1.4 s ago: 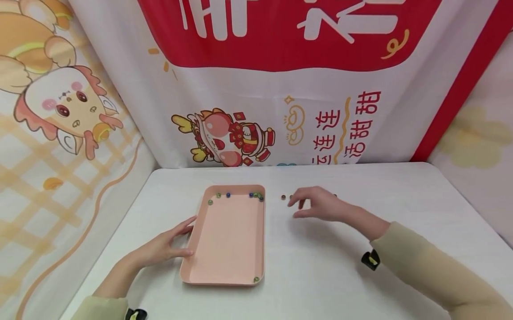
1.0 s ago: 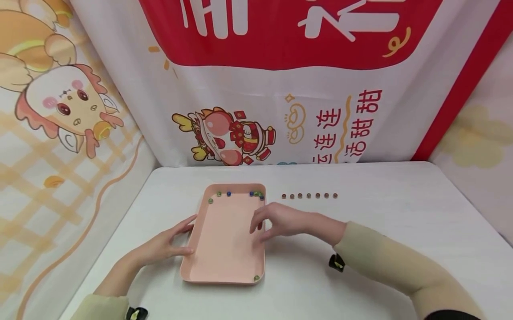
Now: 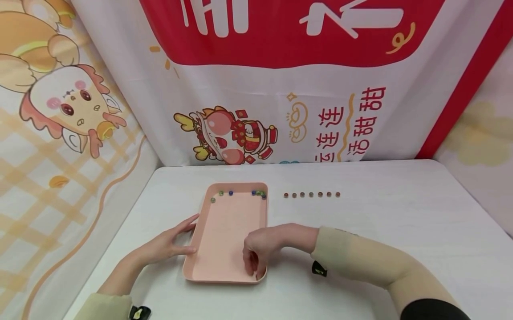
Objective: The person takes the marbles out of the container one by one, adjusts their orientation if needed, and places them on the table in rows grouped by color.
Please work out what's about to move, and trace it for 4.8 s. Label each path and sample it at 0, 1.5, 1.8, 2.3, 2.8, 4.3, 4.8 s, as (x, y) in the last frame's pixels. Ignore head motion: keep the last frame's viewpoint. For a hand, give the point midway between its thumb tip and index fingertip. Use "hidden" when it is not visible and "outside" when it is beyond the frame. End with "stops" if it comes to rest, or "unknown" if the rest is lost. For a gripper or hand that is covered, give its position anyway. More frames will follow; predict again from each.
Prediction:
green glass marble: hidden (275, 219) (289, 214) (292, 207) (287, 205) stops
right hand: (252, 275) (270, 221) (283, 215) (287, 208) (283, 206) (260, 189) (251, 193)

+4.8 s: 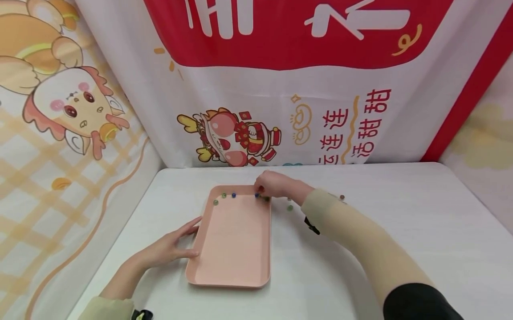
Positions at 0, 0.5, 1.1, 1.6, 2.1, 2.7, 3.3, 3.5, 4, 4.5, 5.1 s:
green glass marble: hidden hidden hidden hidden hidden (262, 192) (287, 189) (295, 190) (303, 202) (299, 207) (299, 207)
right hand: (254, 195) (255, 198) (255, 198) (254, 200) (252, 200) (257, 194) (282, 190) (289, 191) (299, 203) (295, 207) (294, 208)

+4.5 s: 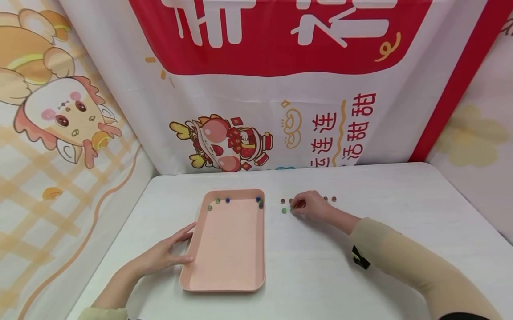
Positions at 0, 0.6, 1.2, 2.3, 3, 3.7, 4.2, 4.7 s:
right hand: (288, 210) (288, 210) (284, 195) (252, 201) (252, 203) (252, 206) (251, 205) (256, 196)

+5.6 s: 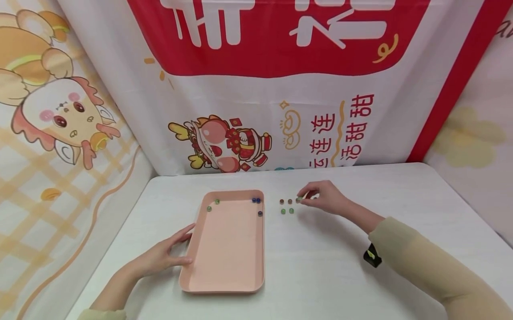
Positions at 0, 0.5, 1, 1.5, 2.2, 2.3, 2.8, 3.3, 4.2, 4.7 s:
green glass marble: (298, 200) (305, 203) (301, 209) stops
right hand: (295, 200) (300, 204) (296, 208) (295, 210) (292, 204) (289, 200) (251, 193) (227, 199) (206, 214) (204, 215)

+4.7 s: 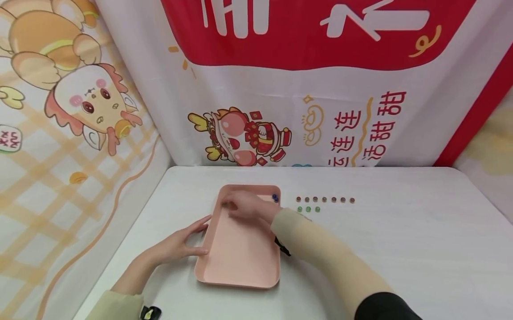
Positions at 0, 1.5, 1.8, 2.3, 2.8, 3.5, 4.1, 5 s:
green glass marble: (224, 204) (232, 201) (233, 196) (257, 197) (292, 198) (328, 200) (327, 209) (327, 210)
right hand: (220, 208) (227, 208) (231, 203) (252, 197) (287, 198) (324, 202) (323, 209) (323, 199)

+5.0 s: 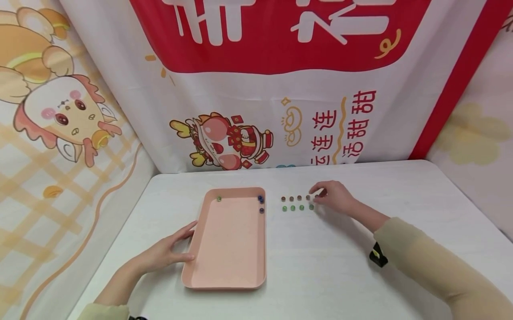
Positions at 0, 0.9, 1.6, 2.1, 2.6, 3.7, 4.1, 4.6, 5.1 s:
green glass marble: (219, 198) (219, 198) (219, 198) (219, 198) (220, 201) (227, 200) (236, 204) (261, 198) (297, 189)
right hand: (307, 197) (233, 193) (220, 205) (213, 205) (214, 205) (223, 203) (232, 206) (256, 199) (290, 191)

